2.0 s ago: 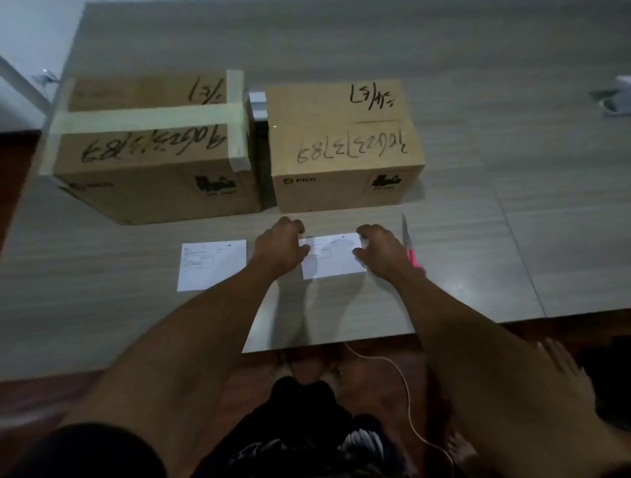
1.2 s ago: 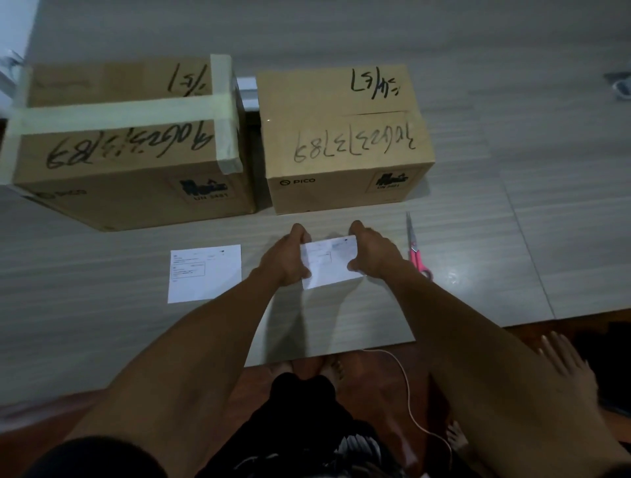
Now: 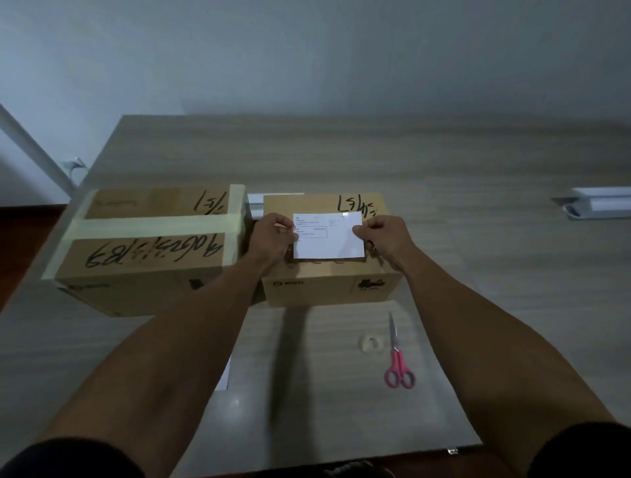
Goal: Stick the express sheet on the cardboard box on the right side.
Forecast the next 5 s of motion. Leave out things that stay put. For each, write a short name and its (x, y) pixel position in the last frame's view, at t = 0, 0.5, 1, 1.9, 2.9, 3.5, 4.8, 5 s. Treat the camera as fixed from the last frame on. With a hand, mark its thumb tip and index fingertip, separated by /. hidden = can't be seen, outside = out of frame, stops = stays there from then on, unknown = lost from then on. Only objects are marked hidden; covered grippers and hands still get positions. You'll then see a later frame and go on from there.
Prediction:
roll of clear tape: (371, 344) (371, 344) (371, 344) (371, 344) (379, 316) (345, 245) (317, 205) (317, 210)
pink-handled scissors: (396, 355) (396, 355) (396, 355) (396, 355) (430, 322) (408, 246) hidden hidden
left hand: (294, 239)/(291, 231) (309, 237)/(307, 232) (308, 238)/(305, 234) (365, 337)/(363, 327) (379, 324)/(378, 315) (347, 256)/(342, 247) (312, 197)/(315, 211) (317, 201)/(318, 215)
right hand: (357, 230)/(363, 236) (358, 232)/(370, 233) (355, 224)/(369, 231) (406, 324)/(406, 325) (418, 324)/(426, 329) (392, 250)/(396, 253) (323, 217)/(320, 197) (333, 196)/(326, 187)

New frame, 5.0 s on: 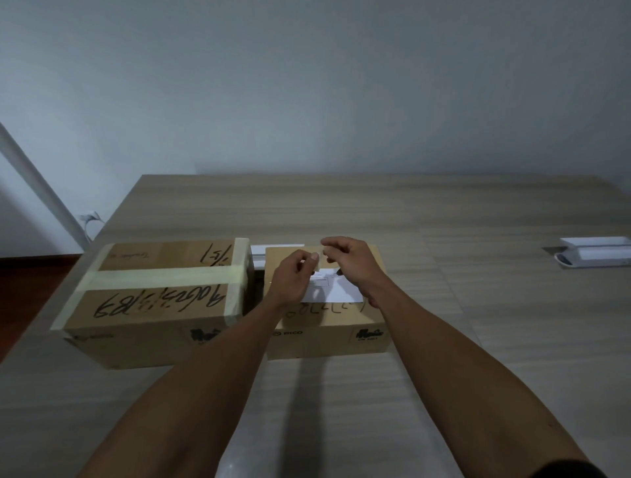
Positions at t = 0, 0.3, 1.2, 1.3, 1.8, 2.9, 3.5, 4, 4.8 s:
roll of clear tape: (314, 262) (317, 265) (321, 277) hidden hidden (313, 289) (316, 285) (322, 284) (336, 284)
left hand: (315, 253)/(315, 267) (323, 258)/(324, 271) (326, 273)/(324, 282) (325, 268)/(315, 284) (326, 257)/(311, 281) (329, 293)/(330, 264) (326, 279)/(321, 247) (332, 274)/(321, 240) (340, 269)/(327, 239)
right hand: (329, 249)/(322, 241) (332, 252)/(330, 252) (339, 262)/(336, 273) (341, 254)/(338, 267) (348, 235)/(349, 249) (340, 245)/(342, 250) (345, 260)/(341, 265) (337, 264)/(329, 267) (336, 275)/(329, 264)

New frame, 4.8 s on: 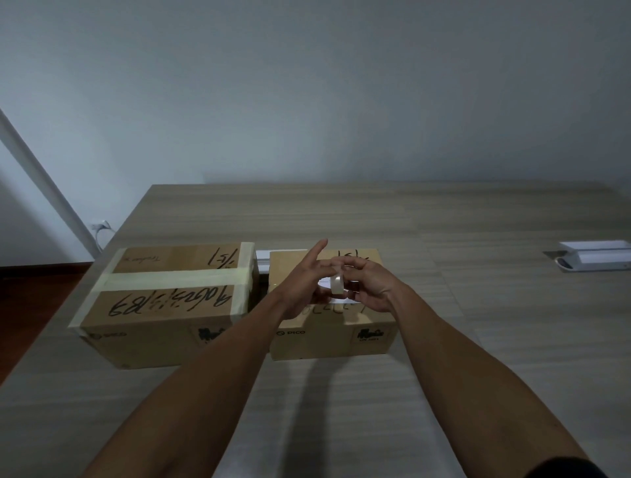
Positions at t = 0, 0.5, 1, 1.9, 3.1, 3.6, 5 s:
roll of clear tape: (337, 284) (316, 261) (305, 263) (310, 267) (326, 293) (341, 308) (325, 294)
left hand: (340, 268)/(328, 241) (313, 252)/(324, 246) (309, 258)/(315, 250) (309, 261)/(317, 254) (333, 281)/(337, 283) (347, 296)/(355, 282) (330, 285)/(324, 258)
right hand: (337, 275)/(330, 265) (341, 276)/(340, 266) (320, 267)/(328, 259) (324, 266)/(326, 268) (367, 268)/(361, 263) (367, 264)/(364, 257) (358, 280)/(355, 284)

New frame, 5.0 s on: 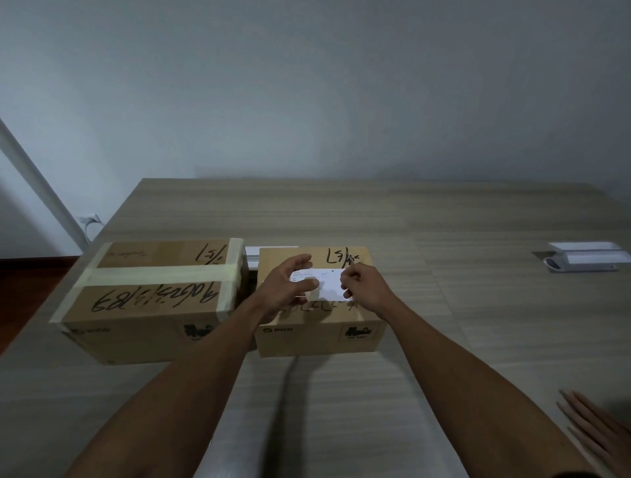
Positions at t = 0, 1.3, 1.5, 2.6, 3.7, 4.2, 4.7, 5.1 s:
roll of clear tape: (312, 292) (293, 285) (299, 286) (304, 295) (325, 296) (289, 308) (282, 308) (276, 308)
pink-handled scissors: hidden (361, 274) (353, 282) (376, 276) (360, 296) stops
left hand: (317, 283)/(312, 256) (301, 274)/(300, 246) (306, 278)/(309, 250) (314, 291)/(310, 248) (332, 296)/(316, 226) (295, 312)/(291, 252) (296, 280)/(287, 265) (302, 268)/(307, 272)
right hand: (346, 278)/(343, 281) (372, 294)/(372, 299) (368, 302)/(370, 303) (372, 292)/(390, 293) (320, 259)/(318, 265) (328, 270)/(329, 275) (321, 270)/(320, 274) (319, 272)/(318, 275)

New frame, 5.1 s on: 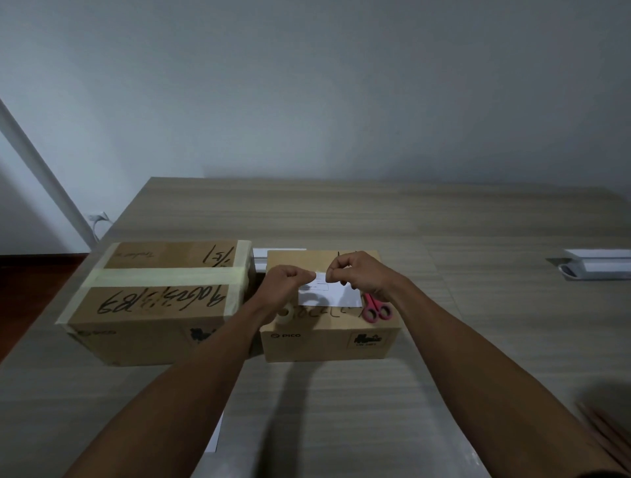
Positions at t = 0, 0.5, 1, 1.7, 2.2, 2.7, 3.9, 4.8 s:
roll of clear tape: (284, 313) (284, 313) (284, 313) (284, 313) (284, 313) (284, 313) (290, 313) (307, 277)
left hand: (312, 273)/(317, 277) (305, 269)/(308, 276) (300, 263)/(299, 268) (296, 263)/(293, 274) (295, 266)/(289, 278) (300, 268)/(281, 273) (289, 321)/(284, 312) (306, 279)/(305, 275)
right hand: (329, 278)/(329, 281) (321, 274)/(323, 279) (313, 263)/(328, 264) (320, 269)/(323, 273) (313, 270)/(323, 270) (308, 271)/(323, 265) (312, 307)/(303, 297) (316, 269)/(316, 261)

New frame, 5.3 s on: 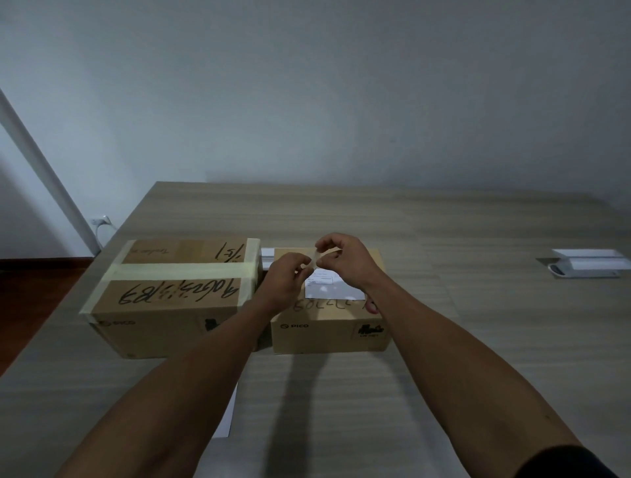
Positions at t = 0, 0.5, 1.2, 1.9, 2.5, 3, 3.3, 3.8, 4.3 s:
roll of clear tape: (314, 261) (314, 263) (319, 265) (322, 264) (324, 272) (321, 268) (320, 262) (322, 263) (322, 269)
left hand: (307, 268)/(305, 261) (309, 267)/(307, 258) (316, 268)/(315, 266) (315, 269)/(315, 264) (322, 284)/(325, 273) (320, 276)/(318, 269) (322, 268)/(319, 266) (320, 268)/(319, 261) (318, 271)/(320, 269)
right hand: (320, 264)/(318, 250) (321, 263)/(319, 248) (329, 263)/(324, 248) (332, 263)/(322, 246) (330, 283)/(321, 249) (329, 272)/(323, 249) (329, 260)/(322, 247) (331, 259)/(328, 246) (329, 266)/(327, 250)

